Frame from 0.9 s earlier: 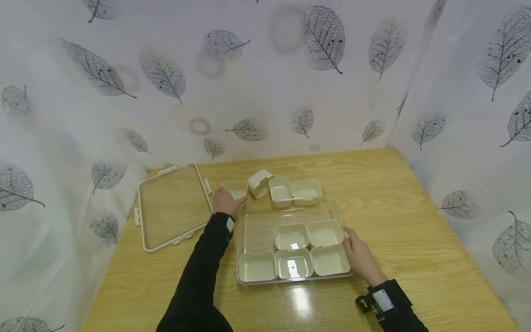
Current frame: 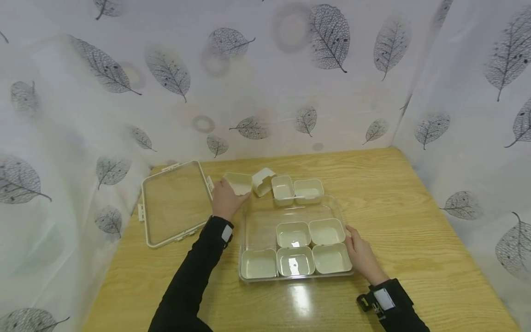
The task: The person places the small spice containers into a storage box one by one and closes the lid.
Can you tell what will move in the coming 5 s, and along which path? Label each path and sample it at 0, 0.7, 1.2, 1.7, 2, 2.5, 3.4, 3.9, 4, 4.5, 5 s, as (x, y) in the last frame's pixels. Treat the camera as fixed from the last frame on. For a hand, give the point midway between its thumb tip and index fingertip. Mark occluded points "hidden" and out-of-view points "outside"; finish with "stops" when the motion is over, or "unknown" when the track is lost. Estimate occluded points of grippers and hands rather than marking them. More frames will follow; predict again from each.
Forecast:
small cream spice container: (238, 184) (261, 206) (263, 217) (264, 222) (264, 223) (262, 227) (265, 230) (265, 232) (265, 233) (263, 235) (254, 234)
left hand: (236, 187) (257, 209) (260, 220) (261, 226) (260, 227) (256, 239) (264, 225) (264, 227) (264, 228) (263, 232) (242, 230)

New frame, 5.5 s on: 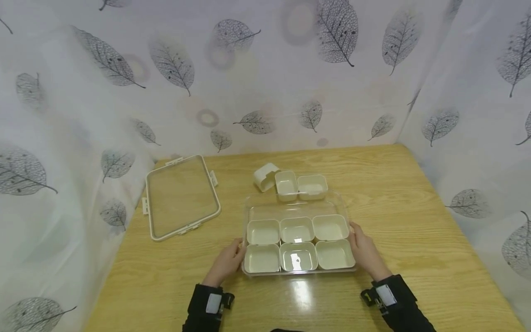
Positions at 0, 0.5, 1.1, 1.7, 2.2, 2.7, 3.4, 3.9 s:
small cream spice container: (313, 186) (313, 186) (313, 186) (313, 186) (309, 184) (307, 184) (305, 183) (307, 174)
left hand: (245, 243) (237, 237) stops
right hand: (351, 227) (341, 223) (340, 223) (344, 216) (319, 183) (304, 185) (301, 188) (303, 179)

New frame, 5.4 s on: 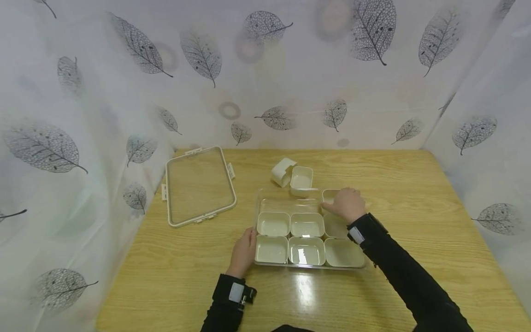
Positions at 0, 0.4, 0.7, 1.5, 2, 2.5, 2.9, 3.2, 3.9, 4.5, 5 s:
small cream spice container: (302, 181) (302, 181) (302, 181) (302, 181) (302, 181) (302, 181) (301, 180) (301, 178) (303, 177) (305, 176) (312, 171)
right hand: (331, 209) (330, 209) (330, 209) (330, 211) (332, 210) (318, 191) (304, 188) (298, 186) (299, 186) (304, 184) (315, 180)

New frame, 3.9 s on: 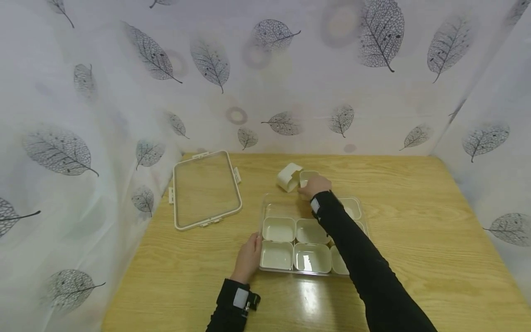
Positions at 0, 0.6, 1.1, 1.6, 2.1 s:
small cream spice container: (309, 182) (311, 181) (319, 176) (307, 187) (308, 201)
right hand: (305, 191) (310, 189) (322, 185) (315, 190) (315, 200)

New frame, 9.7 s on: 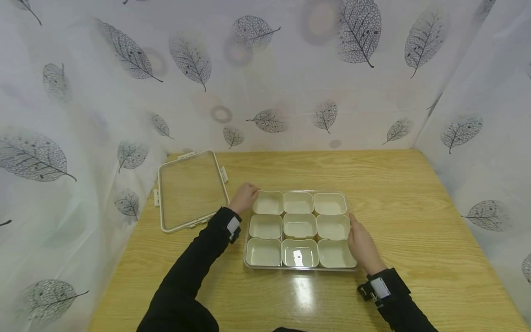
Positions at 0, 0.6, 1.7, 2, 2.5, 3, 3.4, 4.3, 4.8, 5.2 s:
clear lid with cream rim and latches: (193, 191) (193, 191) (193, 191) (193, 191) (190, 188) (191, 188) (180, 188) (209, 184) (258, 196) (285, 217)
left hand: (259, 192) (260, 191) (226, 197) (201, 218) (194, 217) (198, 216) (181, 210) (184, 211) (210, 208) (231, 216)

